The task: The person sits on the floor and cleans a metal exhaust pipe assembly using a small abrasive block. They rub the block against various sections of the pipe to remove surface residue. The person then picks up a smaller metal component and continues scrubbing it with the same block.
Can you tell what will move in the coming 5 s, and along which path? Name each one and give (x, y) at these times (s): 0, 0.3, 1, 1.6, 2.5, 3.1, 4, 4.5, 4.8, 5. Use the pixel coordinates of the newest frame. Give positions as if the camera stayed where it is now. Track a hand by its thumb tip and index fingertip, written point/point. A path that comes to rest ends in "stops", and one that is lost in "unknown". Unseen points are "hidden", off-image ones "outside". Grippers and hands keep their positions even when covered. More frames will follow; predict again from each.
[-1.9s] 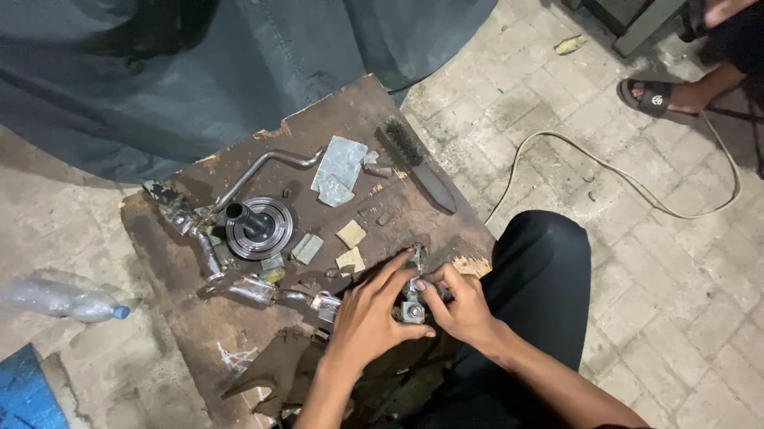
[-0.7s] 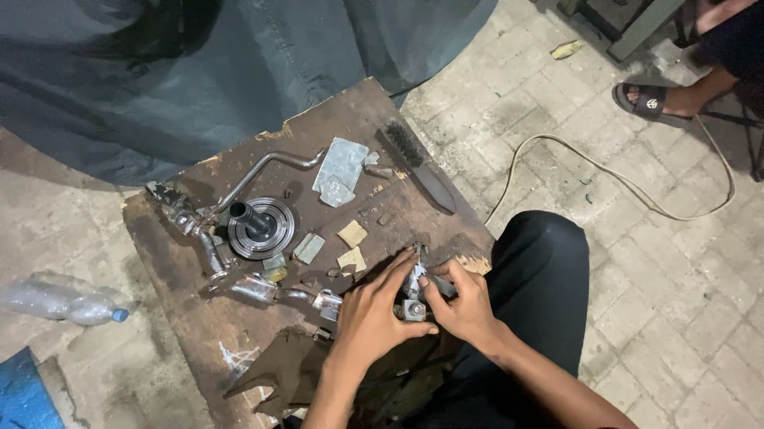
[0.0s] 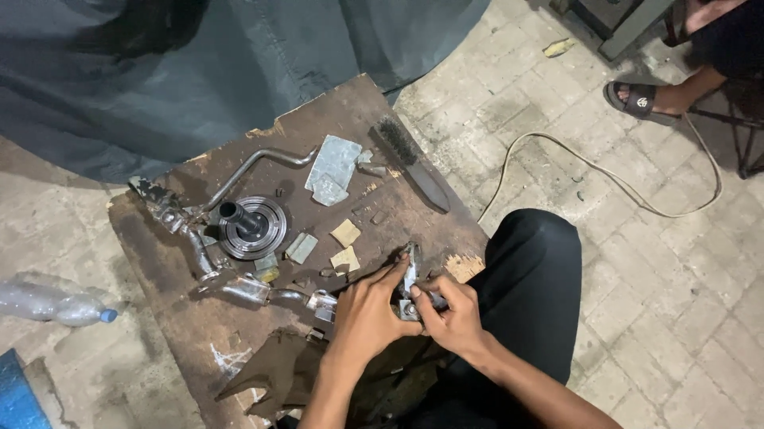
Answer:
right hand: (416, 293)/(421, 294) (420, 285)/(426, 286) (419, 291)/(426, 294) (419, 286)/(426, 290) stops

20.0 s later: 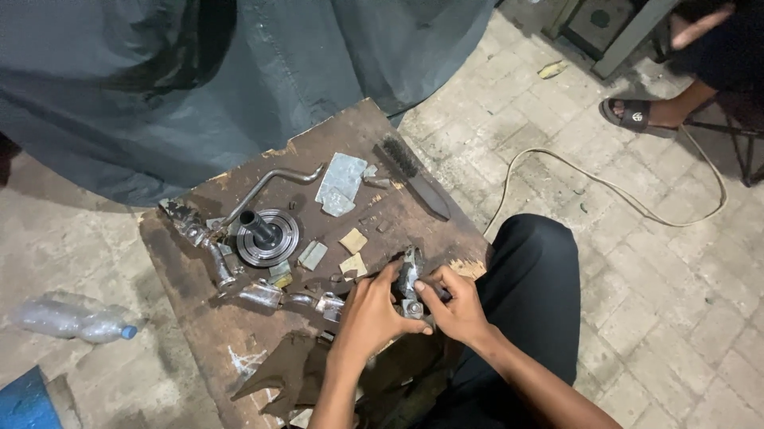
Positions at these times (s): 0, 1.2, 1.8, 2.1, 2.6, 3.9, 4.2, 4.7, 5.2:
small gray abrasive block: (437, 290) (438, 284) (440, 266) (440, 270) (441, 266) (436, 267) stops
right hand: (420, 287)/(431, 292) (421, 283)/(429, 287) (424, 263)/(433, 266) (424, 268)/(436, 276) (425, 264)/(438, 270) (422, 268)/(428, 269) stops

